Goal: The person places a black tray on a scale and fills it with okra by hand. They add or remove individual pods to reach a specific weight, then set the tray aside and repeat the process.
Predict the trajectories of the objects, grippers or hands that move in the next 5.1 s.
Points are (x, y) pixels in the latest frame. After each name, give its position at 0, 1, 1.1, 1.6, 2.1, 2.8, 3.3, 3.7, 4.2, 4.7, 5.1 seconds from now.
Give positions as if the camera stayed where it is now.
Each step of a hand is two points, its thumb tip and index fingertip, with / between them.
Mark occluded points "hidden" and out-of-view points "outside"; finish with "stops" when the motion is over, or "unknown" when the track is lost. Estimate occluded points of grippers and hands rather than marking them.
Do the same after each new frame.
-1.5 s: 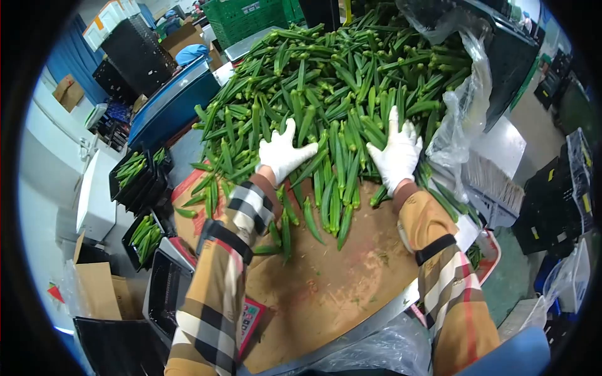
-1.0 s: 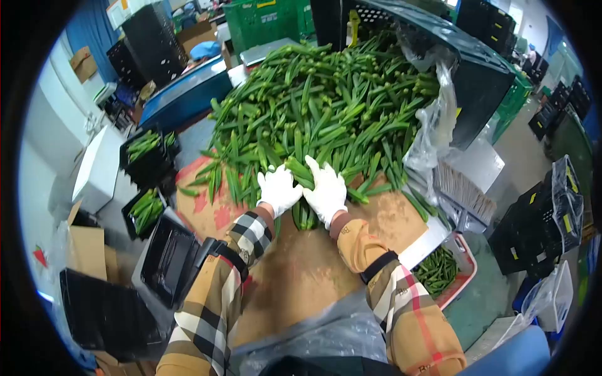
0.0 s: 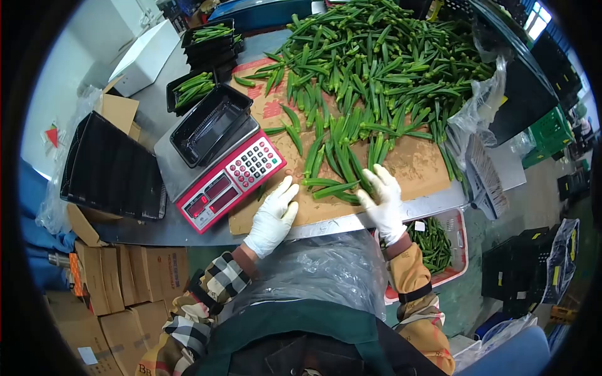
bunch of green okra: hidden hidden hidden hidden hidden hidden (385, 146) (382, 151) (350, 165) (382, 144) (350, 156)
bunch of green okra: hidden hidden hidden hidden hidden hidden hidden hidden hidden (330, 138) (325, 115)
left hand: (296, 207)/(297, 188) (302, 211)/(299, 190) (302, 212)/(298, 191) (299, 211)/(295, 190) (300, 212)/(298, 191) (332, 176)/(339, 166) (332, 195)/(345, 173) (371, 223)/(380, 210) (309, 166)/(310, 150) (333, 145)/(318, 133) (329, 126)/(315, 110)
right hand: (358, 194)/(367, 172) (331, 138)/(330, 133) (333, 140)/(333, 137) (333, 136)/(337, 135) (455, 179)/(464, 173) (387, 148)/(397, 142) (385, 156)/(396, 141) (371, 155)/(382, 144) (345, 179)/(359, 156) (374, 153)/(393, 138) (347, 164)/(366, 146)

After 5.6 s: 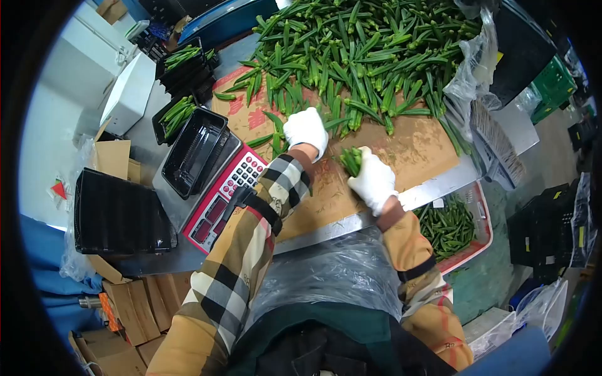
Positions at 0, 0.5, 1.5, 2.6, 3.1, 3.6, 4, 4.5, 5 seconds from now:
black plastic tray: (195, 151) (195, 151) (195, 151) (195, 151) (196, 149) (173, 111) (175, 105) (180, 110) (183, 105)
bunch of green okra: (353, 163) (373, 180) (201, 155) (201, 155) (201, 155) (178, 113) (178, 107) (184, 111) (185, 107)
bunch of green okra: (322, 120) (325, 133) (190, 149) (190, 149) (190, 149) (169, 111) (171, 104) (176, 107) (180, 102)
left hand: (322, 129)/(311, 120) (335, 149)/(329, 137) (163, 132)/(177, 135) (161, 176)/(160, 170) (173, 173)/(173, 164) (154, 132)/(156, 128) (154, 125)/(149, 131) (160, 121)/(152, 128) (157, 141)/(137, 133)
right hand: (351, 176)/(360, 155) (371, 176)/(361, 160) (209, 140)/(211, 150) (316, 174)/(321, 175) (310, 189)/(315, 184) stops

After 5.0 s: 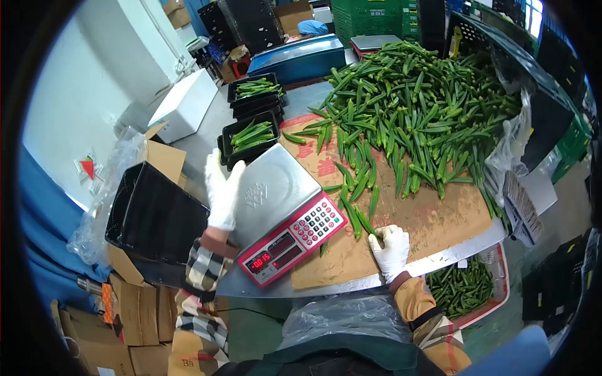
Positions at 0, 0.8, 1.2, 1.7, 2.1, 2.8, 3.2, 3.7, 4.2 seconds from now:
black plastic tray: hidden hidden (156, 155) (294, 202) (271, 206) stops
bunch of green okra: hidden hidden (389, 197) (400, 172) (402, 176) (429, 206) (414, 186) (414, 195) (407, 209)
bunch of green okra: hidden hidden hidden hidden hidden (356, 189) (360, 184) (365, 169) (391, 176)
left hand: (241, 164)/(217, 149) (118, 191)/(120, 192) (169, 200)/(167, 192) (350, 192)/(343, 178) (354, 189)/(353, 167) (362, 181)/(355, 181) (362, 194)/(352, 188) (363, 175)/(359, 169) (386, 176)/(381, 170)
right hand: (372, 238)/(378, 234) (362, 233)/(370, 218) (398, 207)/(398, 204) (394, 173)/(415, 168) (396, 179)/(415, 165) (430, 216)/(432, 204) (411, 192)/(419, 183) (416, 202)/(419, 195) (408, 224)/(408, 221)

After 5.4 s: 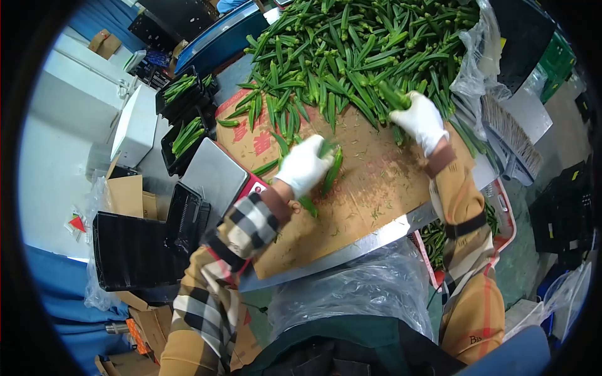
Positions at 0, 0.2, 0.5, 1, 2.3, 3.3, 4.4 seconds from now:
bunch of green okra: (396, 98) (391, 102) (388, 107) (391, 120) (214, 221) (182, 230) (182, 230)
bunch of green okra: (325, 150) (347, 162) (314, 151) (281, 151) (176, 223) (170, 228) (170, 228)
single okra pod: (308, 205) (308, 205) (308, 205) (308, 205) (308, 205) (308, 188) (210, 224)
left hand: (331, 156)/(320, 146) (344, 172)/(340, 156) (308, 146)/(309, 145) (283, 165)/(276, 153) (147, 187)/(176, 199) (152, 244)/(148, 236) (169, 244)/(161, 235)
right hand: (392, 114)/(402, 105) (390, 106)/(404, 97) (392, 105)/(396, 94) (393, 117)/(398, 108) (188, 215)/(182, 216) (310, 206)/(312, 184) (314, 207)/(306, 197)

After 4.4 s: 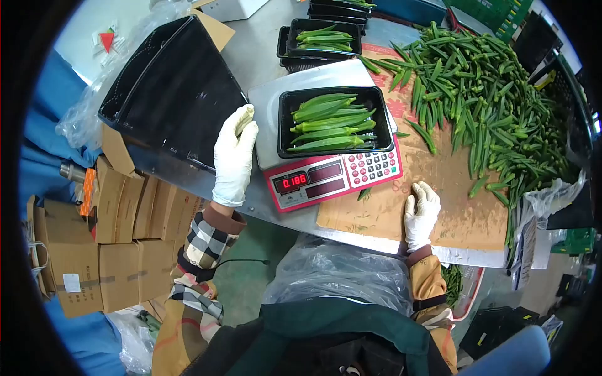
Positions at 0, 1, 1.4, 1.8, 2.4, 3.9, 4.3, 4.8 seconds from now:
black plastic tray: (335, 121) (337, 121) (343, 68) (310, 18) (303, 24) stops
black plastic tray: hidden hidden hidden hidden hidden (90, 53) (329, 114) (361, 119)
bunch of green okra: (333, 126) (337, 127) (342, 77) (306, 18) (306, 26) stops
bunch of green okra: (326, 108) (332, 111) (340, 61) (305, 13) (297, 22) (295, 27) stops
single okra pod: (329, 143) (327, 144) (333, 85) hidden hidden hidden hidden hidden
left hand: (253, 125)/(248, 107) (289, 119)/(292, 122) (299, 62)/(295, 66) (284, 26)/(285, 28) (292, 33)/(300, 36) (77, 68)/(89, 62) (301, 157)/(312, 148) (489, 109)/(479, 99)
right hand: (412, 197)/(416, 186) (413, 199)/(419, 189) (413, 200)/(421, 191) (412, 199)/(419, 190) (414, 199)/(420, 190) (411, 199)/(414, 194) (462, 193)/(464, 186) (509, 180)/(505, 182)

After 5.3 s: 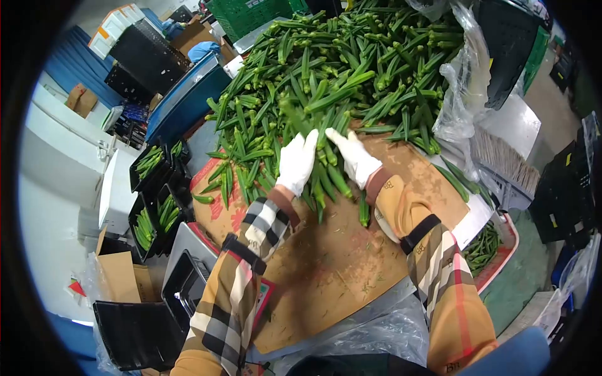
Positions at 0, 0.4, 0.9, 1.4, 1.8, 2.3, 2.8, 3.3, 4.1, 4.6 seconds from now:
black plastic tray: (186, 290) (186, 290) (186, 290) (182, 303) (188, 301) (192, 299) stops
left hand: (315, 134)/(312, 134) (310, 248)/(295, 228) (291, 320)/(270, 298) (212, 335)/(204, 327) (200, 346)/(181, 336) (319, 335)/(294, 317) (318, 334)/(296, 318) (315, 336)/(303, 320) (315, 306)/(315, 295) (339, 313)/(341, 307)
right hand: (327, 130)/(333, 127) (339, 198)/(342, 164) (335, 247)/(324, 221) (337, 286)/(334, 267) (341, 296)/(333, 278) (305, 315)/(298, 297) (304, 315)/(298, 295) (308, 312)/(303, 291) (338, 266)/(333, 242) (355, 255)/(349, 234)

